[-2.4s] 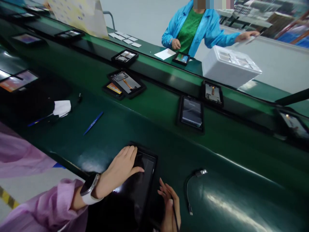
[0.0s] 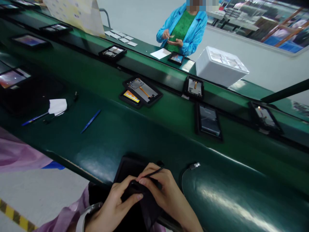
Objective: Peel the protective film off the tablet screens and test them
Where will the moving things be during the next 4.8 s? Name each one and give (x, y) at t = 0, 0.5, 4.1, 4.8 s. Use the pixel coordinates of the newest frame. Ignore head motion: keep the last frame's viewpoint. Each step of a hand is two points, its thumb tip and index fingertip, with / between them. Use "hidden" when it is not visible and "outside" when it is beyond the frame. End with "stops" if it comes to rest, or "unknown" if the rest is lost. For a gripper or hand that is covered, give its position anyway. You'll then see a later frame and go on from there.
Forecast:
black tablet: (141, 205) (135, 186) (135, 182) (135, 182)
black tablet: (131, 97) (131, 97) (109, 170) (109, 157)
black tablet tray: (131, 99) (131, 99) (131, 99) (103, 163)
short black USB adapter cable: (154, 172) (148, 138) hidden (159, 143)
short black USB adapter cable: (183, 172) (183, 172) (154, 143) (131, 117)
left hand: (139, 195)/(141, 182) (134, 154)/(133, 142) unknown
right hand: (140, 178)/(135, 184) (161, 152)/(157, 146) (128, 145)/(121, 146) (147, 146)/(146, 136)

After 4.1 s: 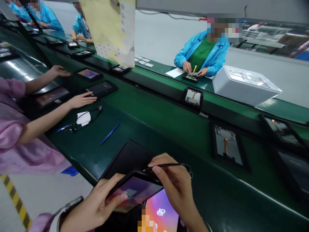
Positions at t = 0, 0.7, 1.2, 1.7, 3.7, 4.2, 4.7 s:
black tablet: (159, 213) (159, 213) (161, 214) (162, 215) hidden outside outside
black tablet: (134, 191) (125, 172) (127, 175) (125, 171) stops
black tablet tray: (125, 171) (122, 179) (125, 180) (123, 176) stops
short black USB adapter cable: (174, 165) (148, 132) stops
clear protective film: hidden hidden hidden hidden outside (180, 179) (181, 176)
right hand: (154, 167)/(148, 168) (168, 168)/(166, 157) unknown

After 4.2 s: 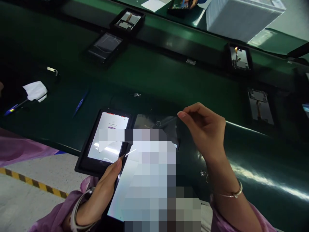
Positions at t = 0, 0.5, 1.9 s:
left hand: (119, 158)/(124, 157) (114, 159)/(121, 158) (125, 151)/(130, 155)
right hand: (178, 113)/(181, 118) (181, 106)/(183, 110) (175, 107)/(177, 110)

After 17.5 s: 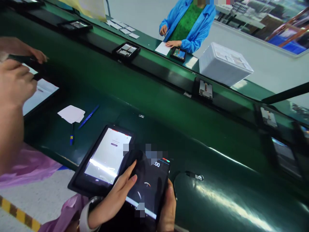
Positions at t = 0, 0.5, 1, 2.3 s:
black tablet: (147, 187) (144, 182) (181, 109) (193, 111)
black tablet: (108, 156) (108, 156) (108, 156) (123, 174)
black tablet tray: (147, 193) (145, 187) (181, 112) (192, 114)
black tablet tray: (104, 162) (104, 162) (104, 162) (121, 179)
left hand: (136, 174)/(136, 161) (115, 221)/(144, 222) (172, 123)/(173, 105) (110, 157)/(116, 157)

